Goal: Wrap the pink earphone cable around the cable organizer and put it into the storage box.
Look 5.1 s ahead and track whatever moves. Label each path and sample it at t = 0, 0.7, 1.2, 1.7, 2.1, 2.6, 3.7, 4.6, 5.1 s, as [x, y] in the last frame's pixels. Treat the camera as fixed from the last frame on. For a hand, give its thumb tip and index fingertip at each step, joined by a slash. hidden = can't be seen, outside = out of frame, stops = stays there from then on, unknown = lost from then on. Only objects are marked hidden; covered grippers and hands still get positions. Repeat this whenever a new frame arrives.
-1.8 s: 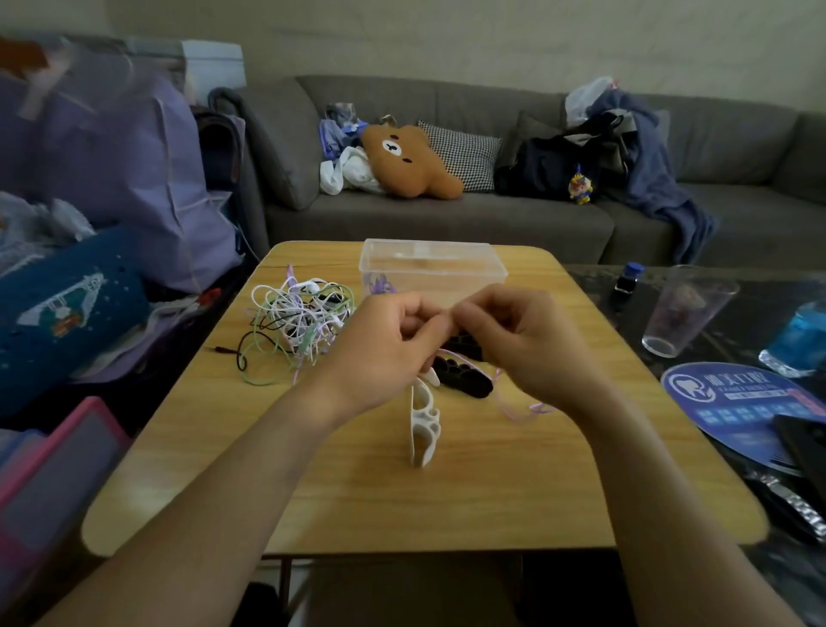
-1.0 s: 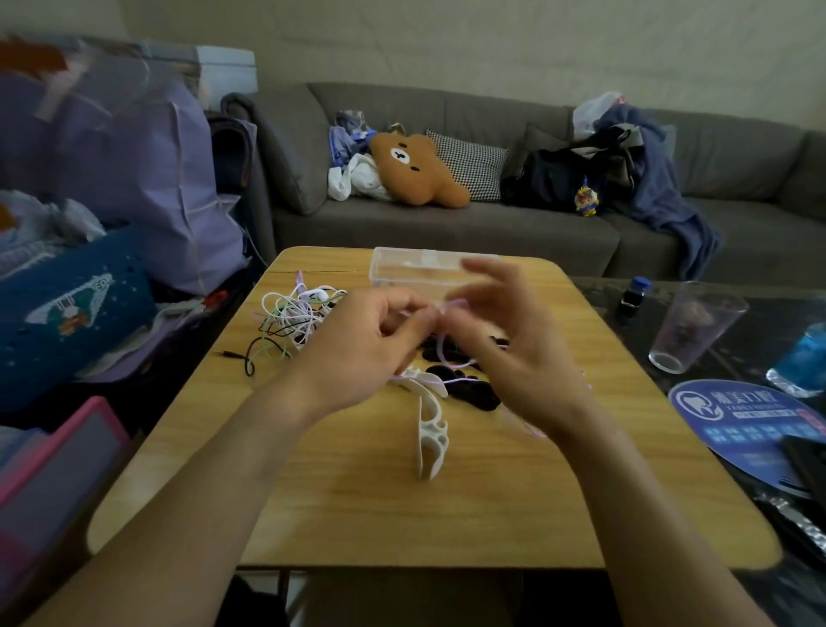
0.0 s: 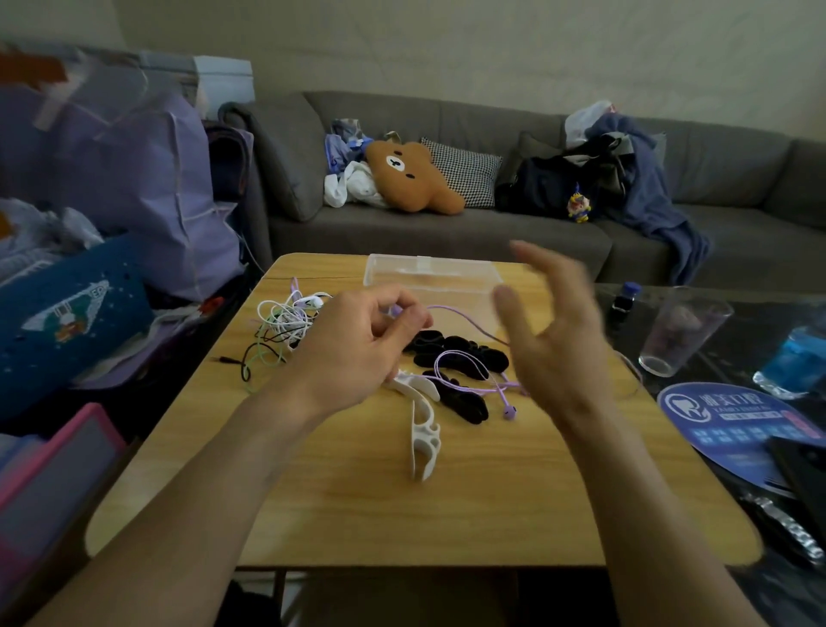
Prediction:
pink-purple earphone cable: [452, 313] [496, 277] [411, 314] [405, 304] [352, 372] [395, 326] [402, 318] [441, 343] [436, 350]
left hand: [421, 307]/[429, 322] [395, 294]/[399, 320] [397, 306]/[397, 347] [377, 315]/[399, 321] [373, 307]/[389, 315] [382, 308]/[400, 302] [385, 291]/[388, 323] [416, 335]/[418, 367] [437, 377]/[441, 388]
right hand: [495, 293]/[508, 252] [597, 293]/[592, 288] [425, 312]/[418, 317] [477, 338]/[469, 353] [359, 403]/[364, 425] [425, 320]/[419, 340] [441, 332]/[443, 355] [469, 329]/[468, 352] [496, 296]/[489, 318]

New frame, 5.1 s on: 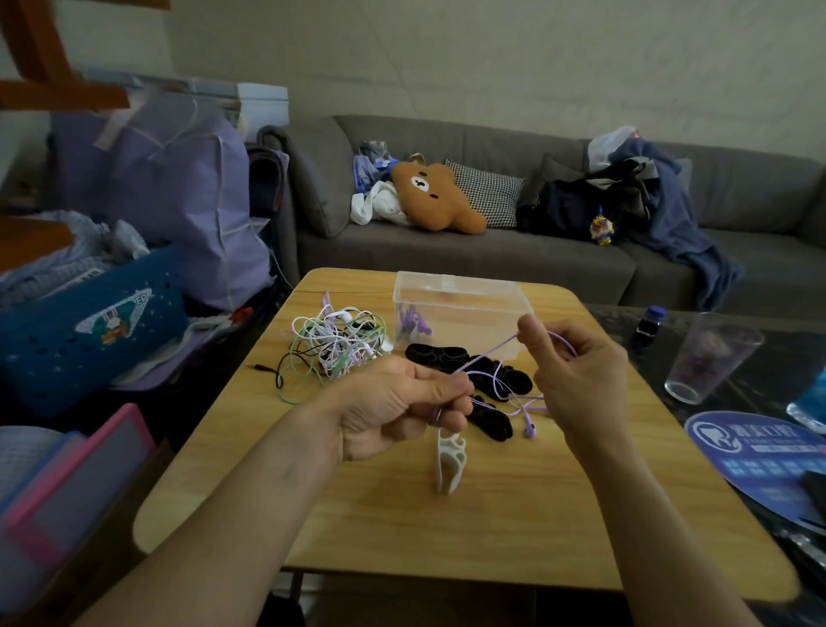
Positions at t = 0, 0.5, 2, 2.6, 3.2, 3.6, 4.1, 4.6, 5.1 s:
pink-purple earphone cable: [467, 366] [452, 361] [405, 314] [423, 329] [431, 305] [442, 334] [370, 337] [364, 345] [392, 315]
left hand: [468, 392]/[471, 403] [456, 387]/[468, 379] [414, 326]/[428, 307] [427, 310]/[416, 345] [431, 293]/[451, 295] [434, 325]/[452, 347] [390, 299]/[350, 321] [372, 314]/[347, 332] [379, 295]/[392, 316]
right hand: [527, 316]/[519, 337] [526, 322]/[516, 350] [424, 338]/[415, 357] [425, 320]/[432, 325] [438, 346]/[429, 339] [429, 359]/[431, 380] [483, 340]/[481, 344] [546, 361]/[554, 330] [419, 353]/[406, 355]

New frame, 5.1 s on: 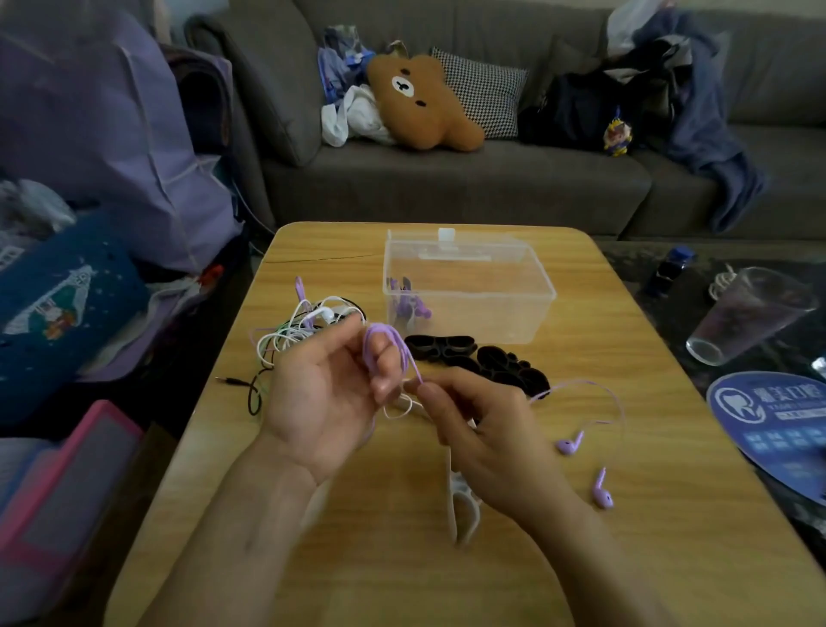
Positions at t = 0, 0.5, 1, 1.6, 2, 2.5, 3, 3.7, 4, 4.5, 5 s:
pink-purple earphone cable: [385, 343] [421, 334] [435, 389] [394, 327] [428, 402] [389, 351] [425, 405] [407, 392] [413, 393] [477, 364] [474, 376]
tangled bunch of earphone cables: [303, 328] [303, 328] [303, 328] [303, 328] [303, 328] [303, 328] [303, 328] [303, 328] [303, 328] [303, 328] [327, 342]
left hand: [365, 318]/[385, 354] [418, 354]/[441, 342] [437, 359]/[421, 401] [405, 347]/[419, 325] [453, 395]/[429, 425] [390, 341]/[416, 337] [450, 410]/[430, 415] [403, 373]/[387, 408] [409, 369]/[410, 355] [451, 357]/[440, 336] [336, 342]/[318, 310]
right hand: [423, 388]/[406, 388] [418, 403]/[417, 409] [469, 378]/[468, 408] [401, 411]/[419, 445] [479, 371]/[470, 373] [422, 397]/[414, 425] [455, 401]/[453, 399] [395, 397]/[395, 394] [404, 396]/[402, 397] [478, 360]/[470, 369] [477, 362]/[466, 375]

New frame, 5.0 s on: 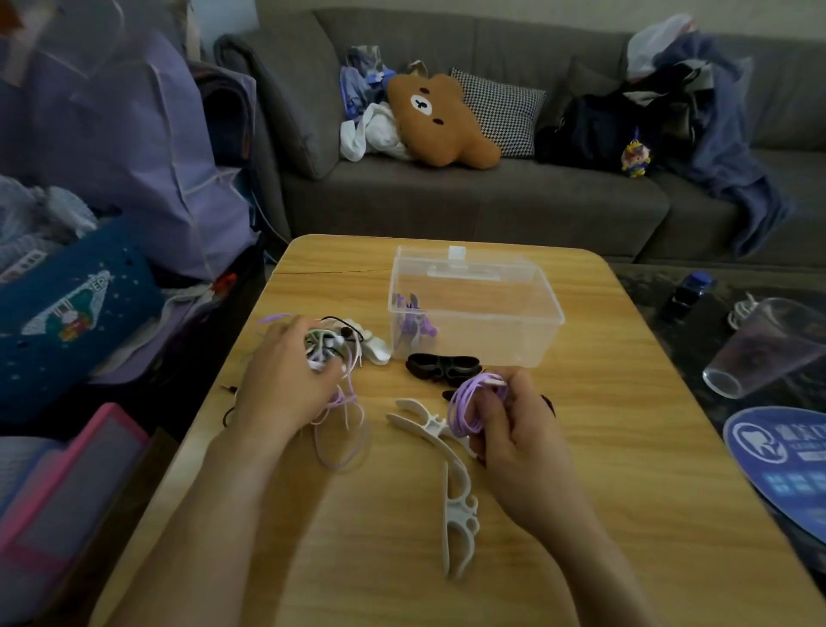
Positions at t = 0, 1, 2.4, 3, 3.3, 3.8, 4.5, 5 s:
pink-purple earphone cable: [475, 401] [492, 411] [517, 392] [508, 409] [516, 383] [466, 392] [459, 397] [467, 401]
white cable organizer: [432, 427] [435, 437] [451, 381] [507, 397] [514, 383] [444, 388] [441, 400] [442, 393]
tangled bunch of earphone cables: [329, 358] [310, 372] stops
left hand: [338, 358]/[323, 325] [432, 426]/[444, 397] [459, 399]/[435, 366] [486, 423]/[485, 370] [508, 448]/[491, 346] [478, 417]/[451, 373] [452, 403]/[461, 350] [444, 411]/[448, 344]
right hand: [479, 387]/[467, 400] [497, 391]/[490, 401] [494, 405]/[505, 411] [489, 411]/[469, 409] [504, 394]/[496, 374] [470, 391]/[469, 380] [472, 404]/[467, 364] [466, 405]/[473, 384]

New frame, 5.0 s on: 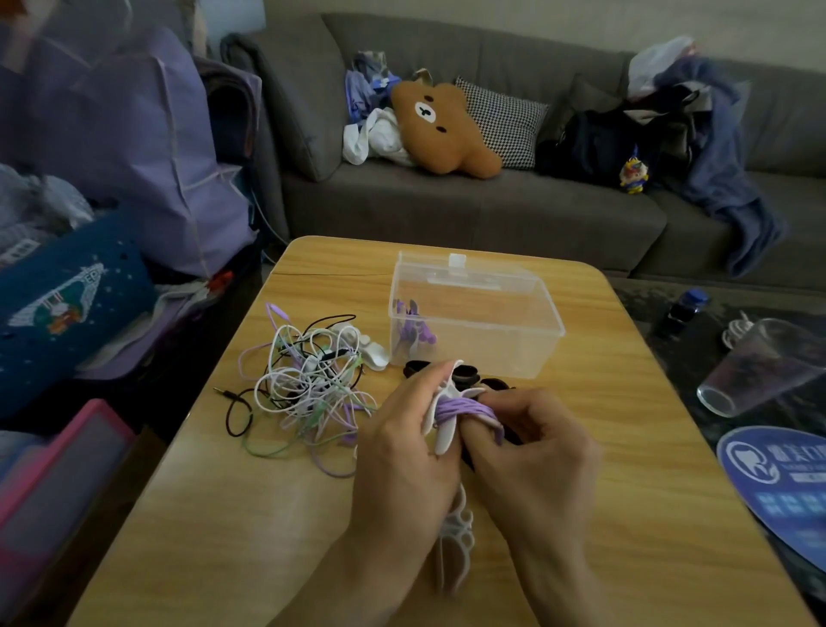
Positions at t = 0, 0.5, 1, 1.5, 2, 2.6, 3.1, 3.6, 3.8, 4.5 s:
pink-purple earphone cable: [467, 412] [465, 410] [472, 412] [462, 406] [434, 410] [440, 406] [447, 394] [441, 396] [441, 395] [457, 311]
white cable organizer: [444, 403] [437, 403] [445, 388] [438, 382] [413, 398] [428, 394] [430, 387] [438, 389] [437, 392] [453, 320]
left hand: [442, 421]/[450, 354] [448, 414]/[438, 351] [463, 407]/[450, 371] [458, 403]/[460, 376] [445, 430]/[447, 419] [429, 361]/[452, 396] [440, 376]/[475, 392] [454, 383]/[482, 398] [455, 388]/[476, 424] [303, 440]/[353, 426]
right hand: [465, 416]/[475, 395] [460, 415]/[472, 408] [450, 422]/[464, 424] [450, 424]/[462, 391] [449, 431]/[440, 396] [474, 402]/[462, 384] [476, 394]/[473, 387] [481, 383]/[488, 385] [481, 384]/[456, 396] [445, 277]/[465, 296]

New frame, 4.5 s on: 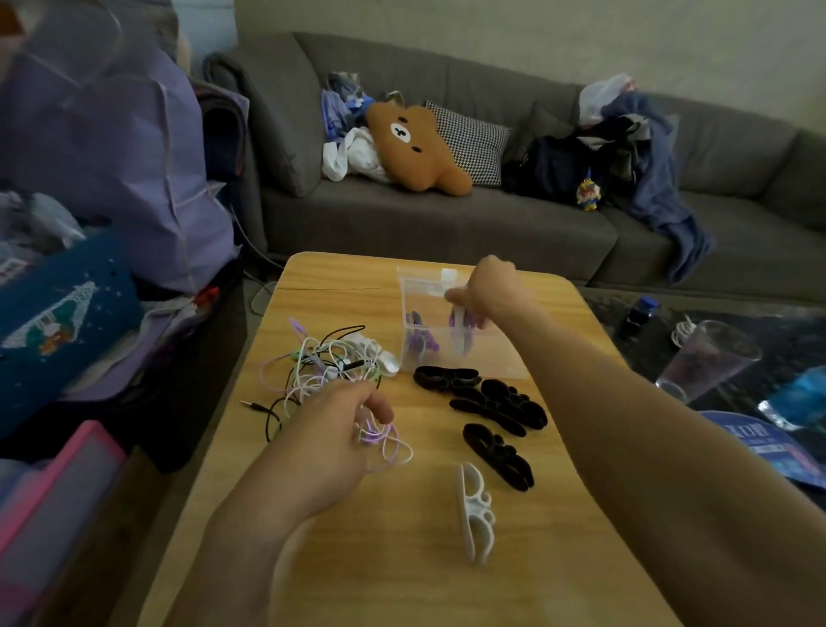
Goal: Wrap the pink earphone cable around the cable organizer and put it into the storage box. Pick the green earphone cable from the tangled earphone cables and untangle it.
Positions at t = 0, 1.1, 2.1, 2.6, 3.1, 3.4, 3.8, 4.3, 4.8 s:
pink-purple earphone cable: [463, 321] [440, 332] stops
white cable organizer: [461, 328] [441, 344] stops
tangled bunch of earphone cables: [329, 371] [346, 379] [357, 387] [344, 381] [356, 360] [349, 360] [349, 385] [339, 388] [346, 384]
green earphone cable: hidden [371, 512] [447, 381] [345, 431] [339, 404] [317, 408] [430, 385] [511, 322] [510, 365]
left hand: [348, 439]/[395, 424] [362, 413]/[347, 379] [339, 391]/[324, 380] [303, 345]/[318, 359] [288, 332]/[323, 320] [297, 339]/[315, 336] [326, 350]/[305, 339] [462, 412]/[455, 355] [439, 399]/[433, 421]
right hand: [448, 290]/[467, 308] [358, 423]/[361, 386] [499, 378]/[493, 386] [456, 411]/[446, 404] [443, 394]/[420, 415] [355, 516]/[363, 452] [420, 433]/[411, 431] [534, 368]/[526, 354] [587, 354]/[589, 341]

